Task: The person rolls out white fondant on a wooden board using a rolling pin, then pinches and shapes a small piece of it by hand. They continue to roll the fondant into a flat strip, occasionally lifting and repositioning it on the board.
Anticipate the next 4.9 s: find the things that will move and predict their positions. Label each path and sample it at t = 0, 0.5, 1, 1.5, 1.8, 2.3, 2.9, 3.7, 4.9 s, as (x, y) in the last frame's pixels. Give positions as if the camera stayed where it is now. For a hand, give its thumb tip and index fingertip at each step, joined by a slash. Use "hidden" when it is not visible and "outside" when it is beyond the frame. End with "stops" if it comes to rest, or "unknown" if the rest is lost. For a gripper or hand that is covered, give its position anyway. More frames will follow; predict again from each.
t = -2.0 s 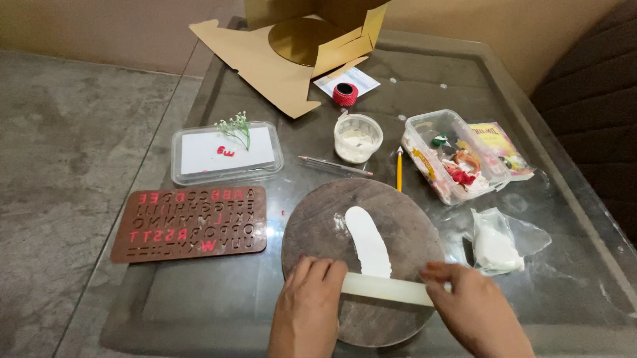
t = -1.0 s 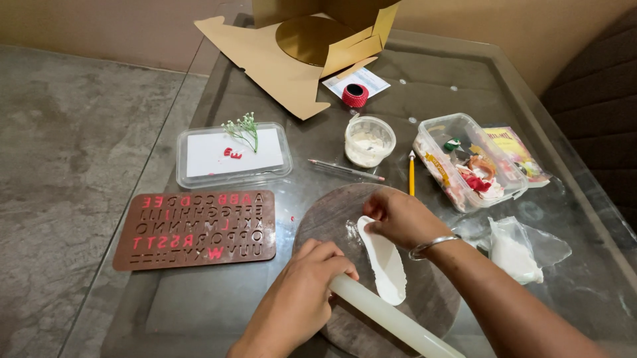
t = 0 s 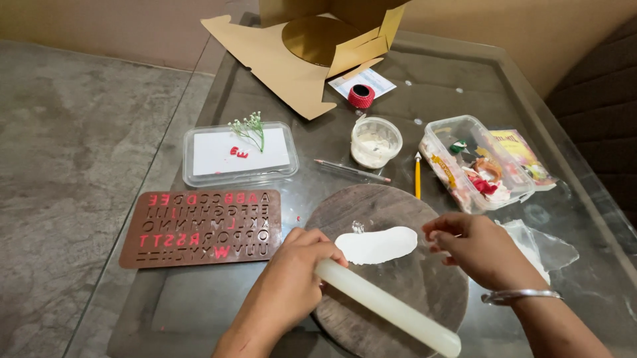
translucent white rolling pin: (380, 303) (368, 265) (351, 240) (349, 230) (360, 243) (370, 266) (387, 279) (372, 254) (377, 283)
piece of white fondant: (376, 246) (376, 246) (376, 246) (376, 246) (376, 246) (376, 246) (370, 263) (370, 240) (370, 240)
left hand: (314, 281)/(341, 269) (310, 261)/(328, 242) (316, 268)/(311, 232) (324, 238)/(304, 201) (355, 284)/(319, 229) (356, 285)/(347, 273) (368, 290)/(364, 267) (340, 271)/(341, 253) (358, 293)/(352, 280)
right hand: (433, 232)/(426, 233) (414, 250)/(424, 259) (385, 214)/(392, 213) (372, 196)/(377, 177) (391, 218)/(388, 194) (400, 237)/(394, 222) (348, 238)/(350, 225) (397, 229)/(404, 231) (420, 272)/(403, 247)

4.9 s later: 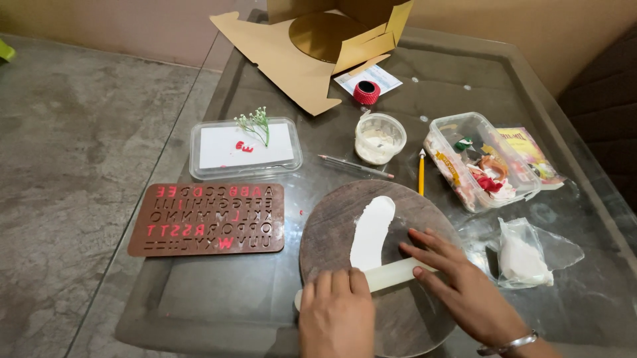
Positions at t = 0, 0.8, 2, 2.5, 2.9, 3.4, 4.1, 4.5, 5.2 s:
translucent white rolling pin: (376, 279) (361, 289) (392, 191) (386, 192) (384, 192) (389, 187) (428, 200) (424, 214) (423, 210)
left hand: (357, 289)/(352, 276) (303, 277)/(326, 261) (328, 234)/(320, 207) (326, 234)/(322, 213) (329, 236)/(325, 213) (341, 222)/(349, 220) (328, 247)/(323, 242) (360, 264)/(343, 245) (335, 241)/(327, 224)
right hand: (419, 269)/(403, 244) (381, 206)/(380, 198) (377, 209)/(389, 199) (366, 205)/(380, 190) (376, 209)/(374, 196) (360, 207)/(361, 200) (410, 214)/(415, 210) (416, 227)/(425, 202) (409, 220)/(416, 193)

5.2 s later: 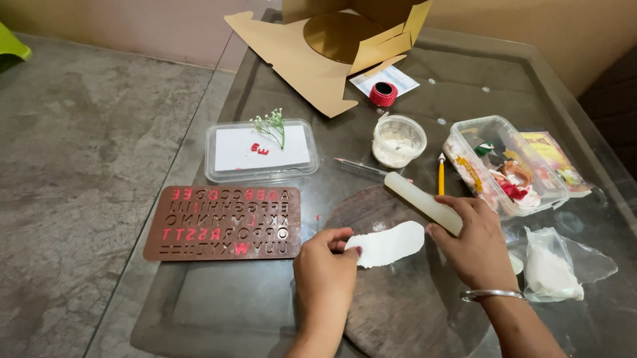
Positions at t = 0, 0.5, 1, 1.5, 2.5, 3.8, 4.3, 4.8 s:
piece of white fondant: (385, 245) (384, 245) (386, 245) (383, 252) (382, 242) (416, 227) (398, 238) (421, 247)
left hand: (356, 250)/(347, 232) (359, 251)/(346, 231) (365, 253)/(354, 232) (373, 244)/(374, 237) (369, 232)/(370, 227) (409, 221)/(402, 199) (403, 223)/(388, 199) (413, 221)/(423, 215)
right hand: (431, 228)/(439, 200) (438, 223)/(453, 197) (420, 247)/(432, 238) (403, 248)/(414, 246) (394, 262)/(382, 223) (419, 231)/(406, 221) (426, 252)/(398, 227) (431, 241)/(422, 232)

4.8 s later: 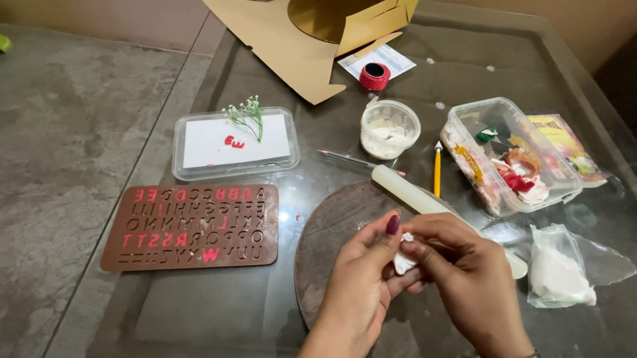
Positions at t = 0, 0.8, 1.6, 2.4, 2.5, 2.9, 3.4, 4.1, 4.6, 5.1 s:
piece of white fondant: (404, 255) (413, 257) (414, 270) (379, 274) (374, 274) (368, 275) (365, 277) (365, 271) (365, 267) hidden
clear plastic bag of white fondant: (561, 267) (544, 272) (599, 209) (397, 217) (393, 217) (392, 226) (391, 235) (376, 217) (372, 211) (370, 213)
left hand: (391, 225)/(408, 216) (433, 241)/(435, 244) (450, 245)/(444, 256) (394, 214)/(408, 232) (386, 215)/(401, 227) (384, 224)/(398, 232) (385, 230)/(394, 240) (385, 218)/(367, 229) (370, 217)/(380, 232) (372, 211)/(376, 229)
right hand: (415, 248)/(406, 236) (554, 262)/(565, 250) (590, 209)/(584, 208) (428, 241)/(421, 206) (423, 253)/(412, 206) (414, 262)/(409, 214) (401, 271)/(414, 243) (390, 248)/(393, 234) (384, 238)/(397, 237) (387, 236)/(400, 219)

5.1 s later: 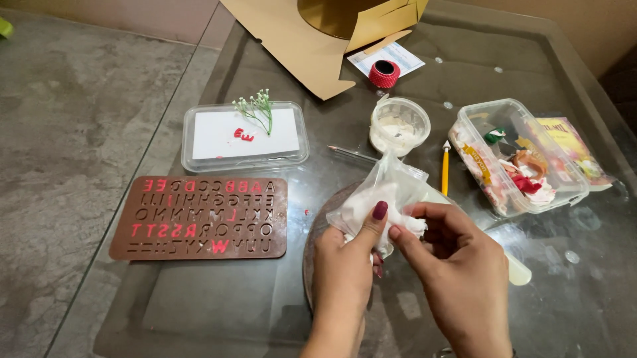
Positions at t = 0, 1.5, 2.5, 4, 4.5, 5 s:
piece of white fondant: hidden (421, 242) (395, 230) (395, 224) (419, 214) (393, 232)
clear plastic bag of white fondant: (382, 207) (582, 234) (571, 233) stops
left hand: (383, 205)/(385, 224) (436, 257)/(428, 216) (379, 221)/(397, 215) (381, 218)/(378, 215) (422, 228)/(413, 200) (388, 215)/(390, 209)
right hand: (397, 231)/(409, 214) (609, 219)/(632, 229) (397, 224)/(403, 218) (395, 240)/(390, 210) (427, 224)/(426, 208) (427, 221)/(410, 220)

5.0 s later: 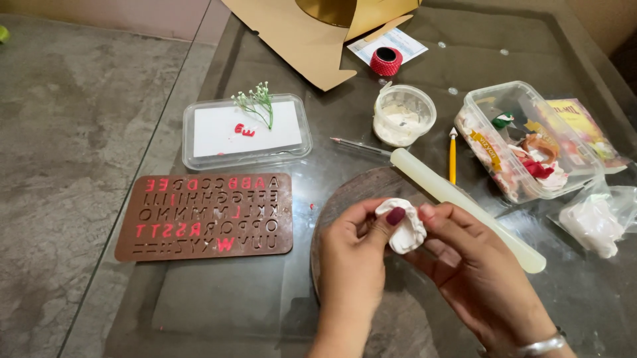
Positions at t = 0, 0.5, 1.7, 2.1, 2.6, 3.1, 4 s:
piece of white fondant: (402, 226) (418, 228) (411, 232) (406, 223) (404, 223) (384, 216) (416, 213)
left hand: (397, 208)/(399, 202) (395, 215)/(387, 192) (415, 257)/(377, 216) (385, 216)/(393, 211) (384, 215)/(394, 210) (363, 204)/(382, 198) (400, 212)/(409, 190)
right hand: (438, 213)/(419, 212) (415, 224)/(407, 205) (425, 213)/(414, 215) (427, 208)/(408, 208) (404, 221)/(401, 206) (410, 210)/(384, 200) (418, 213)/(410, 199)

